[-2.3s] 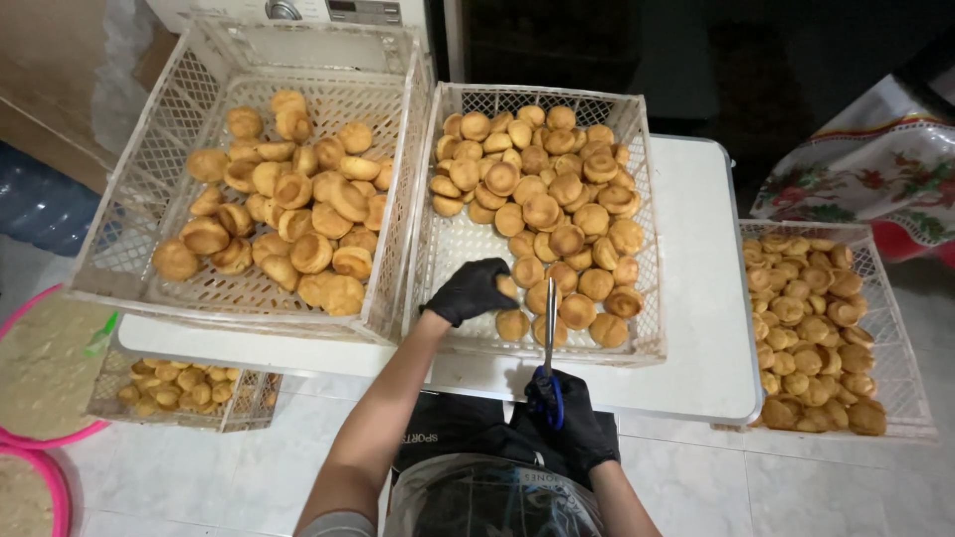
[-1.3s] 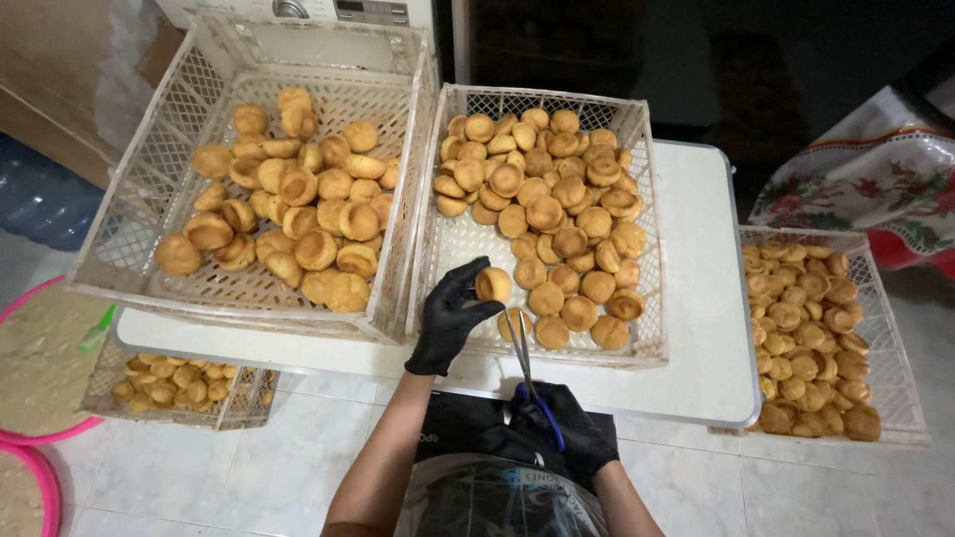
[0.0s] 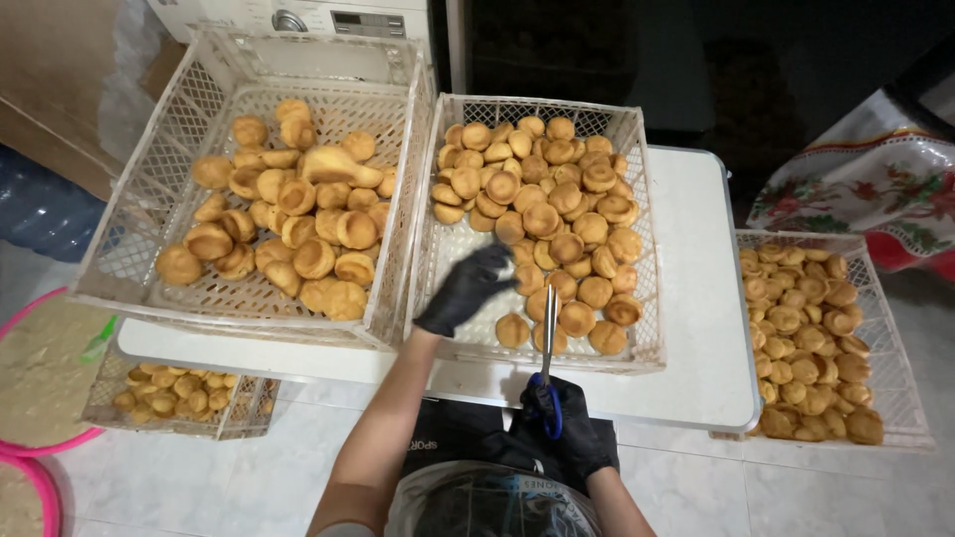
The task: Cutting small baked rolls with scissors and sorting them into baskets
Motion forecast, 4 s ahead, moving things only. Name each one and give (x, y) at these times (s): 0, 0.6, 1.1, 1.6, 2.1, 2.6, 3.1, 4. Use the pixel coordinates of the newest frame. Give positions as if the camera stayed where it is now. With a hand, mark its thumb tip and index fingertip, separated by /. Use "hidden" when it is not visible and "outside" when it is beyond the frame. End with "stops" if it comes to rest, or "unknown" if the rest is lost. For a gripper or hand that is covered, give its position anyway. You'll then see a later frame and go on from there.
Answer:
blue-handled scissors: (546, 373) (546, 373) (540, 378) (526, 381) (527, 383) (556, 373) (569, 374) (557, 373)
golden baked roll: (512, 330) (517, 311) (502, 293) (492, 288) (515, 328) (396, 214) (378, 181) (348, 126)
golden baked roll: (540, 304) (540, 304) (540, 304) (540, 304) (540, 304) (540, 304) (531, 293) (515, 275)
left hand: (513, 284)/(513, 251) (514, 325)/(523, 292) (511, 290)/(512, 264) (493, 287)/(498, 260) (521, 330)/(529, 303) (487, 264)/(460, 204) (547, 324)/(554, 305) (490, 259)/(519, 245)
right hand: (531, 384)/(529, 390) (528, 388)/(532, 393) (536, 405)/(544, 388) (526, 417)/(526, 399) (509, 419)/(510, 397) (554, 402)/(560, 390) (553, 394)/(550, 390) (546, 395)/(552, 384)

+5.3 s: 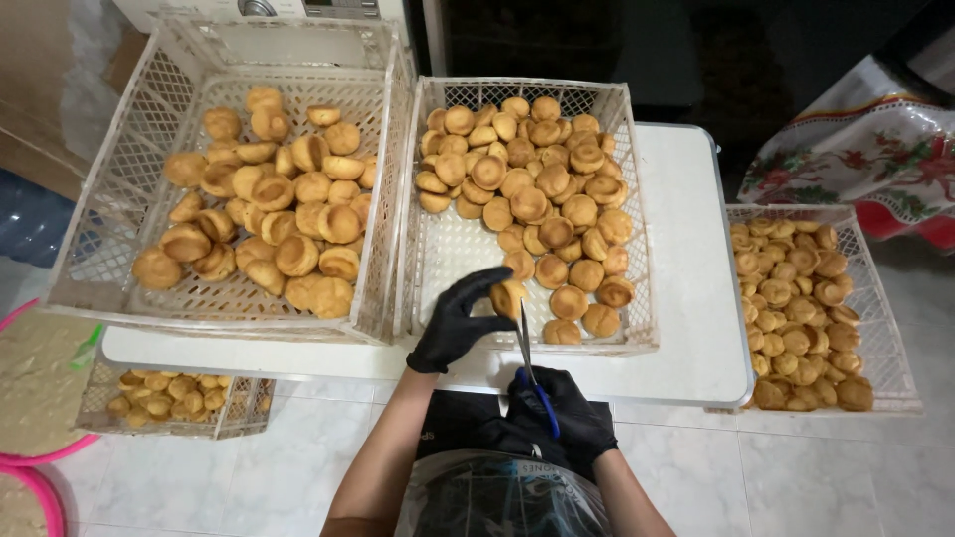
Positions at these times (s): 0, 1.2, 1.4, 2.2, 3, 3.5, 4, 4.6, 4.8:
blue-handled scissors: (528, 368) (577, 366) (588, 364) (574, 353) (550, 376) (538, 379) (533, 379) (531, 381) (542, 380)
golden baked roll: (509, 298) (275, 282) (235, 280) stops
golden baked roll: hidden hidden hidden (548, 273) (510, 278) (505, 283) (494, 278) (498, 282) (525, 306)
left hand: (514, 325)/(504, 270) (619, 236)/(617, 194) (610, 261)/(619, 209) (557, 280)/(561, 250) (510, 276)/(505, 249) (505, 281)/(496, 252) (489, 279)/(485, 252) (495, 285)/(493, 258) (523, 307)/(524, 278)
right hand: (513, 389)/(514, 396) (561, 371)/(561, 382) (564, 382)/(574, 380) (554, 373)/(557, 375) (553, 407)/(555, 372) (542, 414)/(545, 383) (541, 400)/(530, 394) (548, 410)/(533, 390) (537, 396)/(528, 387)

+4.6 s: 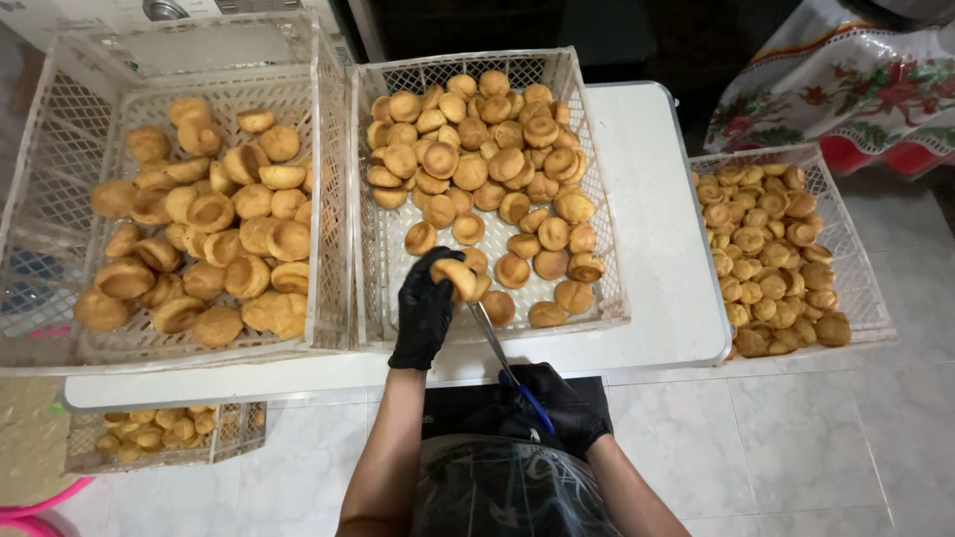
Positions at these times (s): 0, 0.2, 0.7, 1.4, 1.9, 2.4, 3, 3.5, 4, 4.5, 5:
blue-handled scissors: (506, 368) (513, 370) (526, 350) (535, 340) (532, 342) (526, 344) (523, 347) (502, 361) stops
golden baked roll: (454, 277) (482, 299) (461, 282) (359, 210) (278, 153) stops
golden baked roll: hidden hidden hidden (455, 297) (454, 273) (440, 262) (447, 274) (450, 271) (448, 273) (481, 301) (486, 305)
left hand: (451, 281)/(446, 252) (482, 300)/(481, 269) (462, 289)/(458, 260) (455, 305)/(445, 275) (447, 261)/(462, 244) (414, 252)/(445, 236) (453, 274)/(453, 252) (446, 272)/(443, 243) (445, 276)/(440, 247) (484, 306)/(483, 271) (483, 309)/(484, 277)
right hand: (527, 395)/(509, 377) (509, 386)/(499, 378) (508, 382)/(512, 364) (523, 360)/(526, 368) (519, 358)/(527, 371) (513, 362)/(520, 371) (509, 365)/(519, 378) (508, 397)/(501, 374) (502, 391)/(504, 374) (515, 386)/(507, 366) (500, 392)/(504, 392)

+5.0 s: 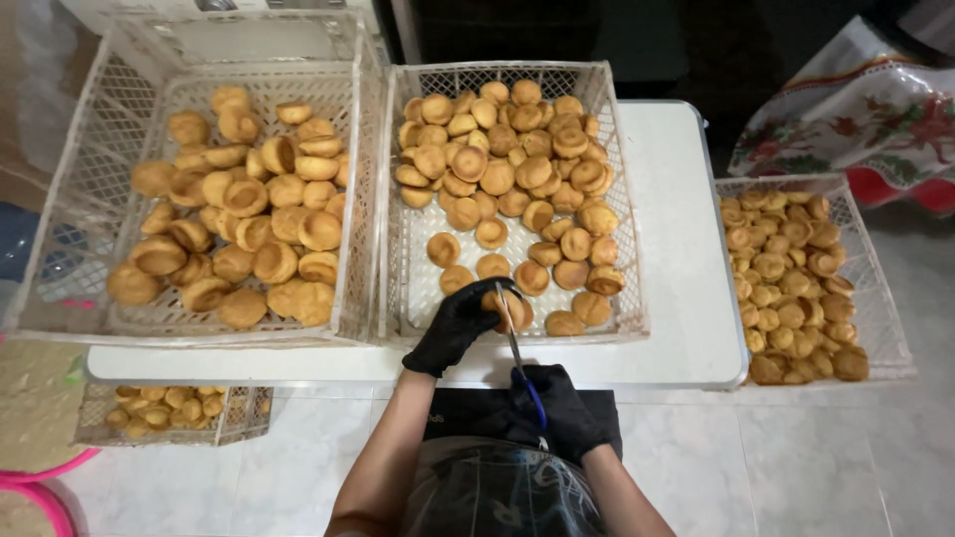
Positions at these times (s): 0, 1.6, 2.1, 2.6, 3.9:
blue-handled scissors: (519, 365) (531, 359) (524, 365) (523, 361) (541, 344)
golden baked roll: (507, 309) (345, 97) stops
golden baked roll: hidden (483, 263) (479, 268) (512, 304) (260, 119)
golden baked roll: (443, 249) (443, 249) (443, 249) (443, 249) (464, 238)
left hand: (504, 312)/(506, 281) (477, 261)/(479, 236) (474, 267)/(476, 239) (510, 304)/(519, 280) (474, 257)/(465, 215)
right hand: (514, 397)/(517, 397) (546, 385)/(541, 362) (526, 397)/(517, 378) (514, 389)/(508, 378) (526, 364)/(532, 373)

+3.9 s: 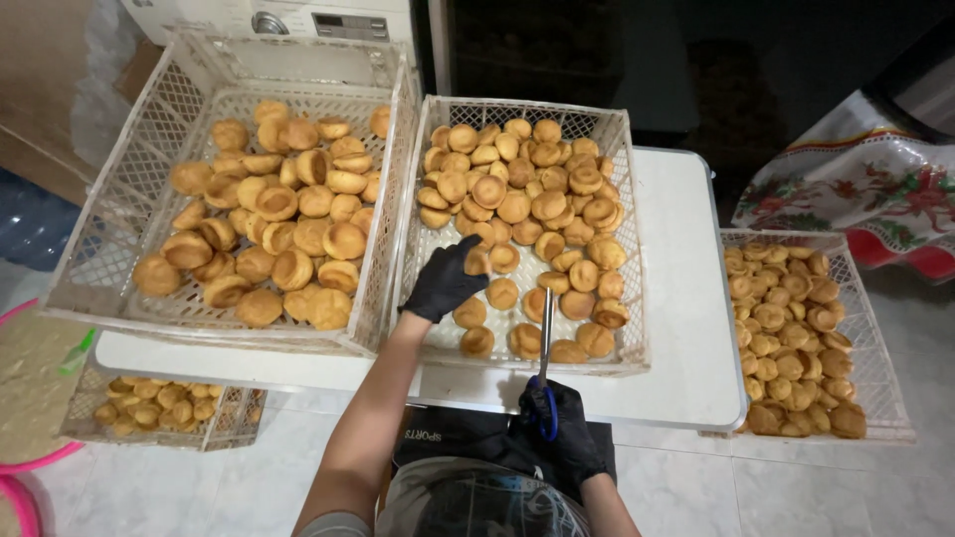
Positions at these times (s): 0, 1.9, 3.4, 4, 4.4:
blue-handled scissors: (543, 370) (519, 387) (543, 371) (534, 381) (521, 393)
golden baked roll: (476, 261) (509, 328) (294, 205) stops
golden baked roll: (469, 312) (469, 312) (484, 276) (492, 293) (483, 293)
left hand: (484, 280)/(479, 239) (509, 335)/(515, 307) (494, 288)/(492, 268) (487, 294)/(486, 264) (477, 294)/(474, 266)
right hand: (527, 389)/(532, 397) (507, 417)/(507, 411) (525, 389)/(528, 397) (529, 393)/(521, 402) (514, 428)/(511, 409)

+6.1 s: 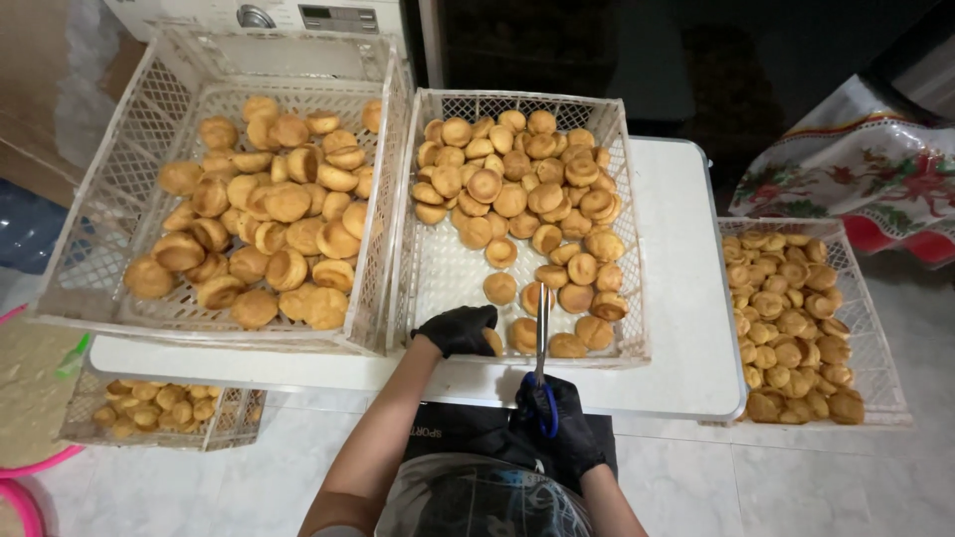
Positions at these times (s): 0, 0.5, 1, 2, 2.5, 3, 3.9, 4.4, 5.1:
blue-handled scissors: (540, 370) (536, 370) (527, 375) (510, 394) (515, 386) (541, 376) (546, 371) (558, 368) (530, 385)
golden baked roll: (489, 342) (476, 274) (479, 285) (469, 292) (502, 319) (443, 263) (298, 133) stops
golden baked roll: (524, 336) (524, 336) (524, 336) (524, 336) (524, 336) (524, 336) (529, 342) (530, 291) (500, 291)
left hand: (495, 354)/(490, 331) (475, 270)/(475, 243) (494, 299)/(484, 260) (466, 289)/(469, 262) (505, 318)/(510, 296) (450, 266)/(461, 249) (525, 345)/(531, 332) (528, 292)/(530, 256) (498, 291)/(501, 264)
right hand: (524, 382)/(526, 392) (517, 389)/(522, 392) (512, 390)/(513, 396) (539, 394)/(513, 396) (509, 398)/(502, 396) (526, 386)/(527, 403) (528, 391)/(532, 395) (538, 385)/(540, 394) (529, 413)/(529, 391)

